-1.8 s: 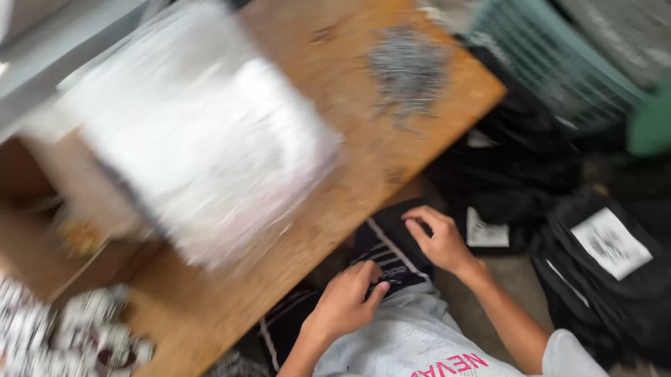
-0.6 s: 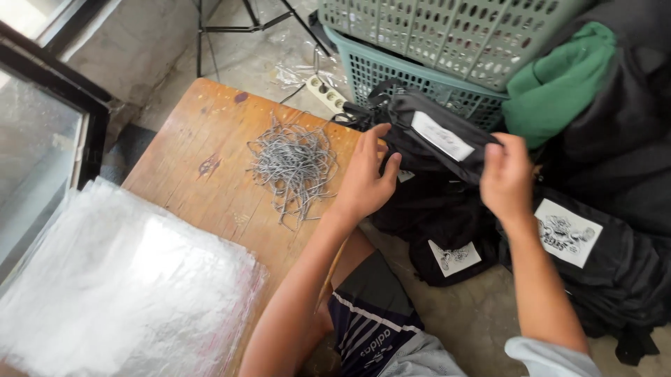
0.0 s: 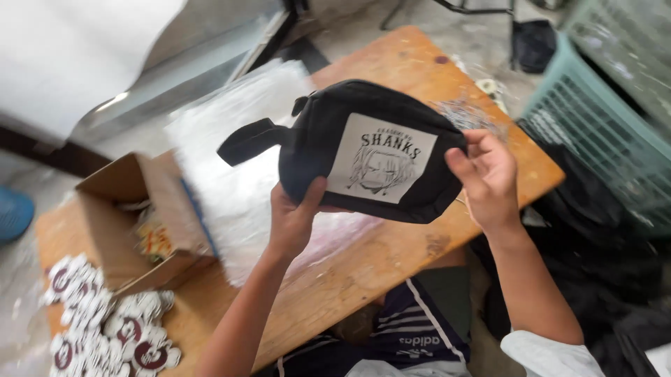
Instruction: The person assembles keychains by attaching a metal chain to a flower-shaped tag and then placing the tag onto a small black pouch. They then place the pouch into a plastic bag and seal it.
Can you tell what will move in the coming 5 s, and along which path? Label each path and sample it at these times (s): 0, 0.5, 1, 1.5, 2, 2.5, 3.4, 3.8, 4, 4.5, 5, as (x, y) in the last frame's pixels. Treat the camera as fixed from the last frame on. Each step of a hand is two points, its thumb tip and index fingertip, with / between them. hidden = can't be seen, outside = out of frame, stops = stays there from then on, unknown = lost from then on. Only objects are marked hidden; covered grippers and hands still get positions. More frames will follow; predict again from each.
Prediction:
black pouch with Shanks print: (374, 153) (308, 178) (290, 186) (290, 177) (275, 175) (282, 179) stops
flower-shaped maroon and white tag: hidden (143, 356) (143, 356) (143, 356) (143, 356) (143, 356) (143, 356) (143, 356) (143, 356) (138, 362) (222, 322)
left hand: (322, 181)/(328, 172) (188, 254)/(236, 205) (248, 228)/(243, 203) (253, 221)/(250, 203) (244, 215)/(243, 202) (251, 227)/(240, 223) (277, 259)/(282, 251) (236, 306)/(244, 299) (202, 362)/(211, 354) outside (213, 331)/(182, 305)
right hand: (452, 152)/(460, 139) (315, 107)/(327, 93) (293, 129)/(311, 116) (285, 96)/(287, 114) (288, 153)/(298, 139) (350, 128)/(356, 130) (434, 66)/(430, 68) (349, 128)/(347, 129) (235, 239)/(220, 247) (135, 352)/(151, 344) (233, 293)/(241, 297)

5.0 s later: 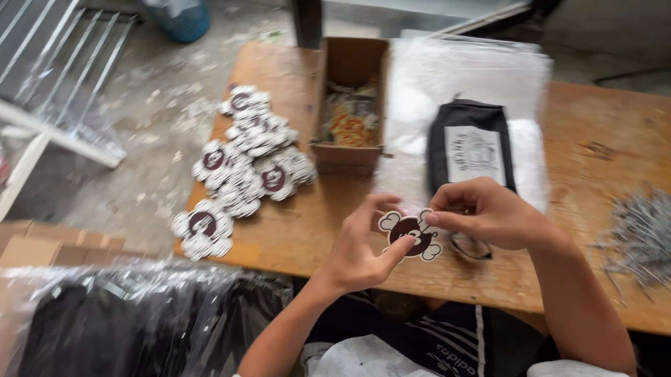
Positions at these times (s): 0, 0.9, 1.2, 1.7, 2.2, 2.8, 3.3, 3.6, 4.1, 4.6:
metal ball chain: hidden hidden (529, 169) (516, 169) (504, 170) (575, 175) hidden hidden hidden (502, 199)
flower-shaped maroon and white tag: (410, 236) (466, 168) (465, 178) (478, 176) (479, 180) (552, 187) (525, 204) (518, 213) (507, 227) (496, 219)
left hand: (412, 238)/(399, 199) (470, 169)/(465, 174) (469, 178)/(467, 180) (474, 179)/(470, 181) (467, 180)/(466, 185) (470, 223)/(502, 211) (476, 202)/(482, 204) (480, 200)/(470, 205) (482, 201)/(475, 214) (474, 170)/(471, 185)
right hand: (429, 220)/(432, 227) (497, 166)/(496, 164) (493, 171)/(490, 175) (493, 173)/(491, 160) (504, 170)/(493, 170) (587, 161)/(579, 163) (525, 210)/(526, 217) (492, 216)/(500, 222) (491, 211)/(488, 214) (509, 197)/(488, 185)

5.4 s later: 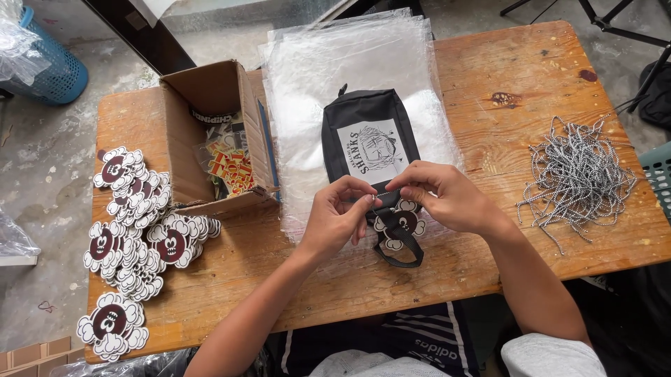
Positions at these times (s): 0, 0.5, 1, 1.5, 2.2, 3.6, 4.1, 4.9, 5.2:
metal ball chain: (386, 194) (387, 188) (376, 196) (378, 206) (378, 203) (373, 204) (373, 204) (380, 209) (377, 209)
flower-shaped maroon and white tag: (399, 224) (398, 225) (395, 229) (395, 230) (392, 231) (390, 234) stops
right hand: (401, 187)/(387, 187) (397, 187)/(391, 174) (378, 198)/(374, 192) (384, 201)/(381, 204) (384, 198)/(379, 200) (376, 201)/(375, 199) (378, 198)/(377, 200) (384, 199)/(385, 203) (381, 200)/(379, 202)

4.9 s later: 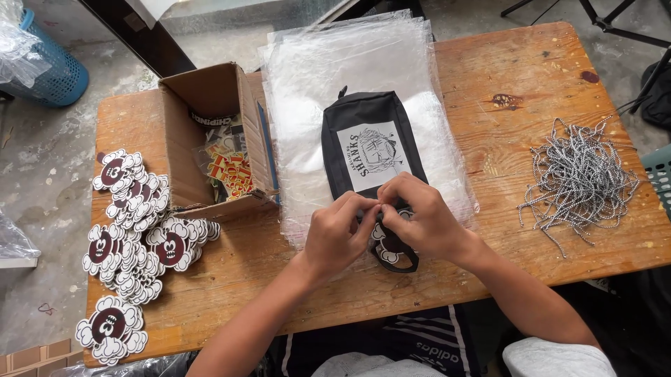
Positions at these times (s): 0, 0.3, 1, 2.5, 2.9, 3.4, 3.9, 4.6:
black pouch with Shanks print: (371, 153) (371, 153) (371, 153) (371, 153) (373, 160) (401, 179) (449, 223) (469, 241)
metal ball chain: (380, 213) (376, 212) (379, 205) (379, 214) (381, 204) (418, 238) (454, 275) (492, 289)
flower-shaped maroon and white tag: (391, 241) (391, 241) (391, 239) (422, 208) (387, 168) (416, 184) (458, 229) (480, 244)
left hand: (376, 206)/(379, 205) (371, 207)/(376, 208) (374, 204)/(376, 205) (360, 196)/(349, 180) (352, 189)/(319, 168) (401, 199)/(391, 192) (432, 238)/(424, 251) (368, 242)/(366, 231)
right hand: (383, 203)/(384, 207) (379, 204)/(378, 206) (384, 198)/(384, 198) (424, 188)/(423, 188) (399, 181)/(428, 182) (465, 227)/(469, 196) (480, 270)/(489, 238) (504, 278)/(514, 260)

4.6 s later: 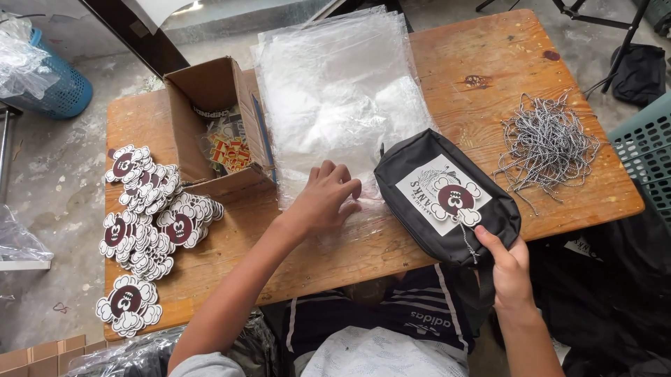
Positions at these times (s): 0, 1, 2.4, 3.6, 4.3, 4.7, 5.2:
black pouch with Shanks print: (446, 198) (412, 174) (379, 116) (377, 110) stops
metal ball chain: (470, 241) (426, 212) hidden hidden hidden hidden hidden
flower-shaped maroon and white tag: (456, 200) (415, 171) (389, 109) stops
left hand: (357, 208)/(354, 197) (374, 178)/(374, 178) (311, 219)/(320, 207) (381, 173)/(371, 143) (244, 180)/(231, 158) (241, 194)/(239, 180) (237, 192)/(237, 185)
right hand: (476, 224)/(485, 210) (433, 194)/(431, 180) (398, 163)/(407, 163) (373, 154)/(376, 126) (261, 100)/(272, 91) (217, 109)/(221, 112) (224, 117)/(227, 117)

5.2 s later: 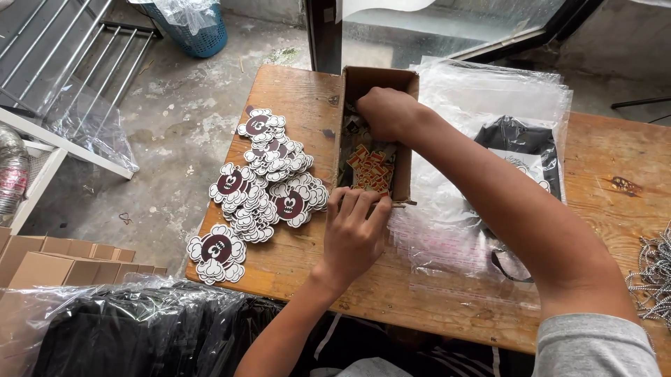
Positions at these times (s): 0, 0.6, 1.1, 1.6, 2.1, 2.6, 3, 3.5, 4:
clear plastic bag: (485, 176) (485, 176) (485, 176) (500, 180) (494, 181) (506, 184) (506, 183) (506, 183) (513, 181)
narrow black logo sticker: hidden hidden (555, 178) outside outside (620, 261) (569, 207) (631, 213) (631, 213)
left hand: (384, 208)/(389, 202) (384, 206)/(390, 201) (449, 233)/(456, 229) (486, 264)/(494, 256) (488, 271)/(479, 262) (532, 254)/(527, 251) (533, 258)/(526, 256) (492, 259)/(498, 264) (510, 254)/(519, 260)
right hand: (377, 127)/(380, 128) (360, 110)/(358, 98) (530, 175)/(534, 166) (591, 354)/(595, 336) (585, 360)/(582, 336) (515, 288)/(538, 253) (495, 223)/(510, 199) (480, 251)/(518, 240) (458, 219)/(468, 193)

